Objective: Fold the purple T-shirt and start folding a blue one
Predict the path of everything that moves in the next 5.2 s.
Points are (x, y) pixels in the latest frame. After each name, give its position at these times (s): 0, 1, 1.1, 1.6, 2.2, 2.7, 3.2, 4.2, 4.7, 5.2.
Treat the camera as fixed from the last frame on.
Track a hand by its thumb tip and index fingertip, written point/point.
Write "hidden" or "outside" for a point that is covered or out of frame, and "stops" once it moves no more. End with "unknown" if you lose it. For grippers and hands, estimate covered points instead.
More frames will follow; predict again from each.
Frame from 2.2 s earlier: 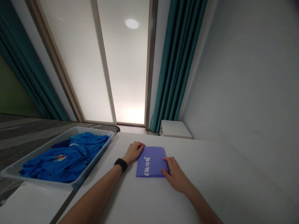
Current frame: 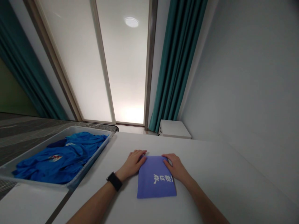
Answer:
purple T-shirt with white lettering: (156, 176) (159, 191) (159, 191) (157, 188) (159, 190) (159, 191) (159, 190) (159, 192) (157, 192) (160, 195)
left hand: (145, 157)/(147, 154) (134, 179)/(138, 175) (135, 184)/(141, 174) (143, 162)/(145, 162) (147, 166)/(147, 167) (148, 165)/(145, 166) (144, 167)/(146, 162) (142, 169)/(146, 168) (146, 165)/(144, 169) (155, 189)/(158, 172)
right hand: (165, 160)/(162, 157) (178, 168)/(174, 164) (178, 174)/(174, 169) (153, 208)/(153, 207) (141, 207)/(140, 204) (134, 210)/(141, 199) (141, 204)/(139, 199) (142, 206)/(140, 209) (138, 203)/(137, 205) (171, 189)/(165, 178)

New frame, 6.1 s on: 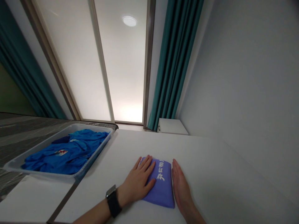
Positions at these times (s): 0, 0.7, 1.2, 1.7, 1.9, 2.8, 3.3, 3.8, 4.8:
left hand: (156, 180)/(159, 163) (168, 187)/(168, 164) unknown
right hand: (178, 165)/(171, 158) (171, 169)/(168, 160) (178, 166)/(172, 160) (172, 172)/(171, 163) (170, 172)/(167, 164) (181, 192)/(175, 174) (178, 194)/(172, 176) (177, 189)/(173, 174) (175, 164)/(173, 159)

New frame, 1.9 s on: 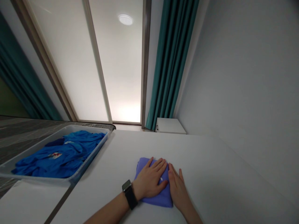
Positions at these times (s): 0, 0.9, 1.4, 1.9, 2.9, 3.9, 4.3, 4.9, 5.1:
purple T-shirt with white lettering: (154, 182) (154, 181) (153, 181) (154, 182) (158, 179) (182, 169) (182, 169) (187, 163) (193, 159)
left hand: (168, 183)/(171, 164) (169, 187)/(170, 166) (172, 202)/(170, 166) (169, 186)/(169, 163) (144, 154)/(150, 159) (166, 151)/(164, 145) (161, 184)/(168, 159) (170, 172)/(179, 158) (178, 166)/(186, 154)
right hand: (168, 172)/(165, 164) (179, 192)/(173, 174) (176, 194)/(170, 176) (175, 189)/(170, 174) (173, 164)/(170, 159) (193, 191)/(195, 169) (194, 190)/(194, 171) (201, 182)/(197, 167) (208, 175)/(203, 162)

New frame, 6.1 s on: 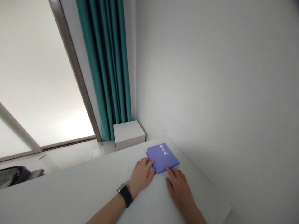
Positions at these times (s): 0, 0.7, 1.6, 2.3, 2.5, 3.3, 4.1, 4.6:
purple T-shirt with white lettering: (162, 157) (162, 157) (164, 149) (166, 147) stops
left hand: (154, 170)/(155, 160) (147, 177)/(156, 165) (153, 171)/(158, 158) (156, 165)/(160, 154) (156, 165)/(160, 154) (150, 149)/(151, 143) (153, 138)/(155, 141) (155, 138)/(156, 138)
right hand: (169, 179)/(165, 167) (168, 181)/(162, 169) (171, 169)/(166, 159) (171, 169)/(168, 157) (171, 168)/(169, 157) (172, 166)/(170, 157) (172, 167)/(170, 159) (172, 167)/(170, 155)

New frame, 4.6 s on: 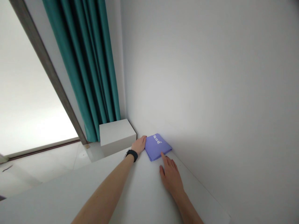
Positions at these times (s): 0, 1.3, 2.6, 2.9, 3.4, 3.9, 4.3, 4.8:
left hand: (146, 138)/(147, 138) (142, 140)/(145, 141) (146, 142)/(147, 136) (153, 155)/(153, 145) (143, 171)/(143, 158) (135, 186)/(136, 172) (109, 210)/(113, 189) outside
right hand: (163, 166)/(161, 154) (158, 171)/(150, 161) (159, 168)/(154, 164) (162, 166)/(157, 165) (162, 167)/(158, 166) (153, 176)/(150, 173) (127, 195)/(122, 189) outside

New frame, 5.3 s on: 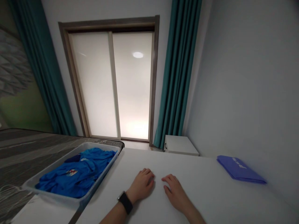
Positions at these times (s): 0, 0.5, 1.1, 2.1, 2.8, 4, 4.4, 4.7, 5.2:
bright blue printed T-shirt: (74, 176) (74, 176) (74, 176) (75, 175) (77, 177) (106, 177) (115, 183) (130, 188) (155, 175)
left hand: (152, 182)/(154, 180) (150, 188)/(150, 190) (105, 213)/(108, 213) (76, 182)/(78, 183) (75, 184)/(79, 183) (118, 163)/(124, 163) (109, 195)/(118, 173) (126, 192)/(132, 186) (150, 175)/(157, 170)
right hand: (167, 186)/(161, 182) (159, 192)/(153, 188) (127, 197)/(122, 197) (89, 176)/(82, 174) (96, 179)/(92, 176) (122, 174)/(122, 157) (126, 173)/(124, 172) (138, 177)/(135, 174) (166, 168)/(164, 166)

